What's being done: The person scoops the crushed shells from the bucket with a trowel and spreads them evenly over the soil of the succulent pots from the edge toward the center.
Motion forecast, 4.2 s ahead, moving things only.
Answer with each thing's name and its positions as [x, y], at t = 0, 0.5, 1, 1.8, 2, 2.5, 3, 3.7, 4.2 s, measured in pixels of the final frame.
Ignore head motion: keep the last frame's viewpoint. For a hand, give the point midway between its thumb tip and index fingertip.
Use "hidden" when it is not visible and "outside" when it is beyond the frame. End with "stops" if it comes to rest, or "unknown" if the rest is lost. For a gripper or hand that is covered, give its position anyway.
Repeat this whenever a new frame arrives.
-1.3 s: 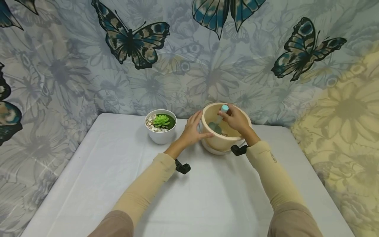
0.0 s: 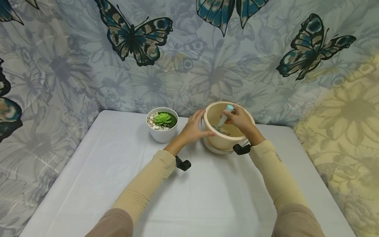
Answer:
light blue trowel: [222, 121] [225, 121] [230, 121] [236, 116] [238, 115] [240, 113] [239, 110] [228, 103] [218, 101]
scoop of crushed shells: hidden hidden hidden [217, 120] [219, 118] [221, 115] [218, 113] [207, 106] [198, 103]
left hand: [216, 121] [216, 121] [217, 120] [216, 121] [215, 121] [214, 121] [214, 120] [201, 116] [187, 111]
right hand: [229, 111] [232, 110] [242, 107] [258, 103] [262, 103] [265, 101] [263, 99] [254, 93] [243, 89]

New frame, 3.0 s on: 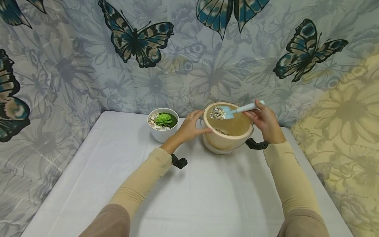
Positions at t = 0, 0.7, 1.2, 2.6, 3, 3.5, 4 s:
light blue trowel: [237, 111] [227, 104] [217, 102] [189, 105] [185, 106] [182, 108] [181, 108]
scoop of crushed shells: [217, 113] [206, 107] [198, 103] [171, 107] [168, 108] [164, 112] [164, 112]
left hand: [213, 120] [201, 116] [187, 112] [165, 115] [162, 118] stops
right hand: [261, 99] [252, 94] [241, 90] [209, 95] [204, 95] [200, 97] [198, 97]

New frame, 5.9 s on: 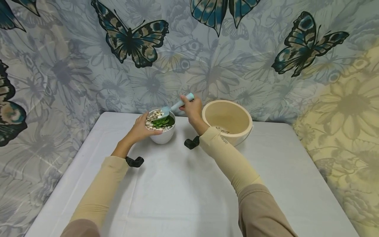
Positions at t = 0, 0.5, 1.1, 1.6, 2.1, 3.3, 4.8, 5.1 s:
right hand: [187, 97] [186, 96] [184, 98] [184, 98] [183, 97] [180, 99] [177, 99] [176, 101]

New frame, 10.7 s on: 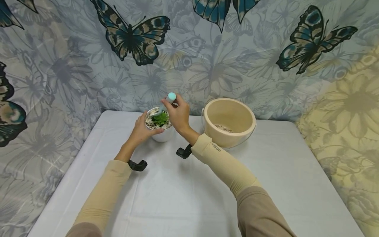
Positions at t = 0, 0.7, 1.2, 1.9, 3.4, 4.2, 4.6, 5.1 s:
light blue trowel: [165, 107] [168, 103] [170, 103] [168, 102] [172, 102] [174, 103] [178, 102] [187, 100]
right hand: [168, 97] [174, 92] [175, 91] [173, 92] [183, 92] [187, 92] [192, 90] [202, 89]

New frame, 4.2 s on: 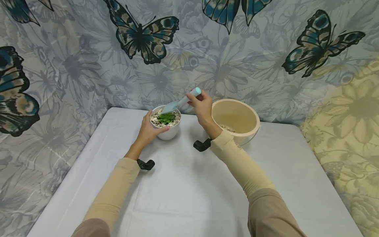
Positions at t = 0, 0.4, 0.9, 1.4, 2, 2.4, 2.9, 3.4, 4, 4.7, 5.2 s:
light blue trowel: [181, 102] [184, 101] [194, 100] [208, 98] [228, 96] [237, 97] [246, 99] [243, 105] [238, 110] [232, 115] [228, 118]
right hand: [193, 92] [199, 90] [208, 89] [225, 86] [247, 83] [259, 82] [266, 86] [260, 93] [253, 97] [242, 105] [235, 109]

